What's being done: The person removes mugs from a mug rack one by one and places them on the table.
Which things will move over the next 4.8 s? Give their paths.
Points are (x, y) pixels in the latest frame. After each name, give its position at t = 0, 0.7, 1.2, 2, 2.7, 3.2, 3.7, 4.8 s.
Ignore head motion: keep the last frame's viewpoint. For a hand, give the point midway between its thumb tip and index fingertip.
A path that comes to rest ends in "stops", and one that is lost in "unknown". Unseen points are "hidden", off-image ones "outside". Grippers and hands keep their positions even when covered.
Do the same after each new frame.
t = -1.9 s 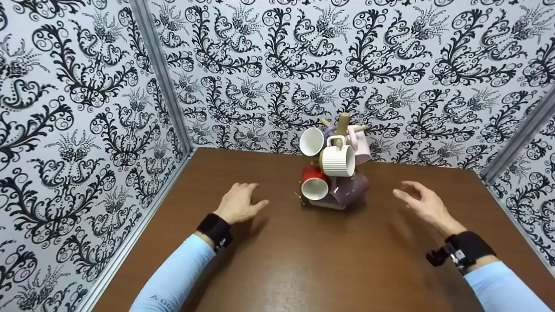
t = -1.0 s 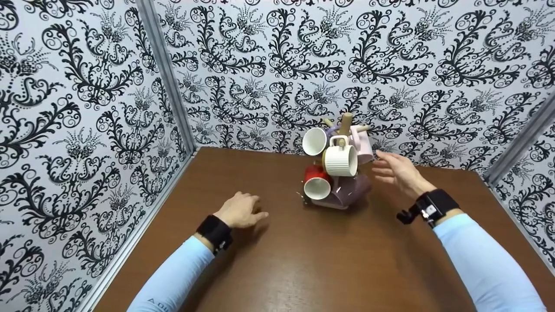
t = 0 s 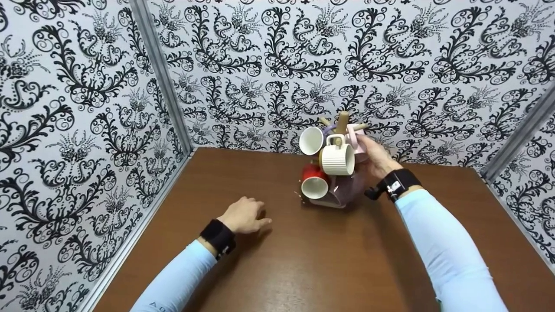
light pink mug: (358, 146) (359, 148) (360, 145) (362, 143) (364, 142) (367, 140) (372, 138) (377, 139)
left hand: (268, 217) (271, 219) (272, 222) (270, 225) (268, 226) (267, 223) (271, 220) (282, 206)
right hand: (351, 139) (350, 141) (353, 139) (355, 136) (360, 133) (367, 131) (374, 129) (380, 130)

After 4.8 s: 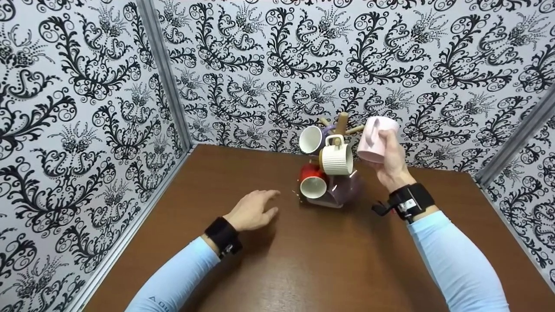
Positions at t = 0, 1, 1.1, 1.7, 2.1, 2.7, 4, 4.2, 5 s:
light pink mug: (376, 140) (359, 152) (359, 154) (344, 167) (334, 180) (325, 192) (312, 205) stops
left hand: (280, 203) (283, 200) (284, 201) (289, 202) (292, 202) (295, 195) (295, 215) stops
right hand: (379, 132) (358, 145) (356, 148) (343, 164) (332, 176) (321, 190) (309, 206) stops

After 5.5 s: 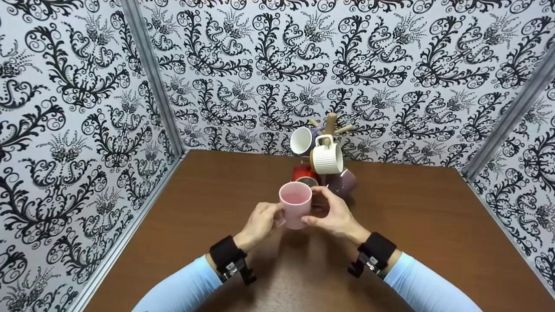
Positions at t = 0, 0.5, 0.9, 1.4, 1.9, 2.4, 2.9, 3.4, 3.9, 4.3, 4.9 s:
light pink mug: (296, 204) (283, 200) (274, 196) (258, 192) (241, 189) (225, 193) (206, 198) (199, 203) (193, 207) stops
left hand: (282, 216) (270, 213) (262, 211) (248, 207) (231, 205) (213, 211) (195, 215) (187, 219) (184, 220) (184, 223) (183, 225)
right hand: (307, 206) (320, 206) (326, 208) (330, 210) (336, 208) (341, 207) (342, 208) (344, 209) (342, 212) (341, 213) (337, 215)

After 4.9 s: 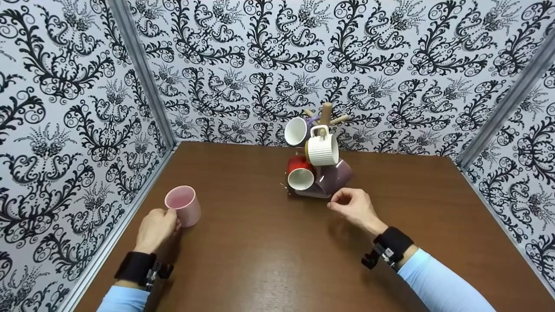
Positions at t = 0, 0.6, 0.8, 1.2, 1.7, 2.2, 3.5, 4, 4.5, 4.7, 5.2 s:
left hand: (176, 220) (173, 221) (172, 220) (171, 217) (177, 208) (197, 208) (236, 213) (238, 217) (244, 218) (243, 219) (247, 223)
right hand: (333, 207) (335, 204) (337, 200) (341, 194) (347, 188) (348, 185) (340, 178) (337, 175) (337, 175) (336, 173) (341, 169)

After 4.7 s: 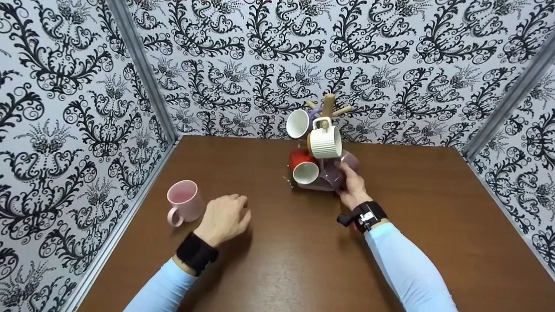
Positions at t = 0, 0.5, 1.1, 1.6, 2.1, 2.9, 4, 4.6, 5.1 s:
dark mauve mug: (340, 170) (343, 170) (343, 170) (346, 170) (348, 172) (354, 175) (351, 184) (348, 187) (347, 189)
left hand: (246, 213) (249, 217) (248, 231) (251, 231) (253, 231) (260, 228) (272, 222) (279, 219) (288, 217)
right hand: (339, 166) (344, 162) (347, 159) (350, 158) (354, 159) (361, 162) (356, 173) (351, 176) (349, 178)

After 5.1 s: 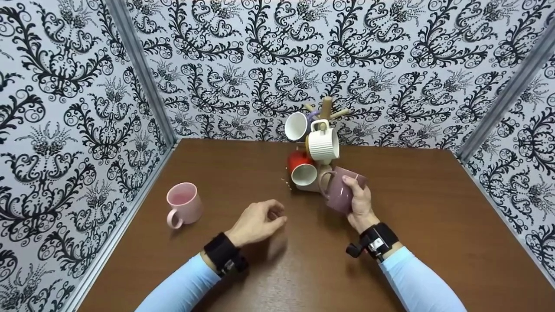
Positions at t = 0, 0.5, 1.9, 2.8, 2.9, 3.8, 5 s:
dark mauve mug: (344, 190) (341, 191) (324, 199) (315, 204) (314, 204) (314, 205) (295, 199)
left hand: (287, 218) (292, 210) (305, 207) (294, 212) (292, 211) (296, 216) (276, 207)
right hand: (346, 179) (343, 180) (323, 191) (313, 199) (312, 199) (311, 203) (313, 217)

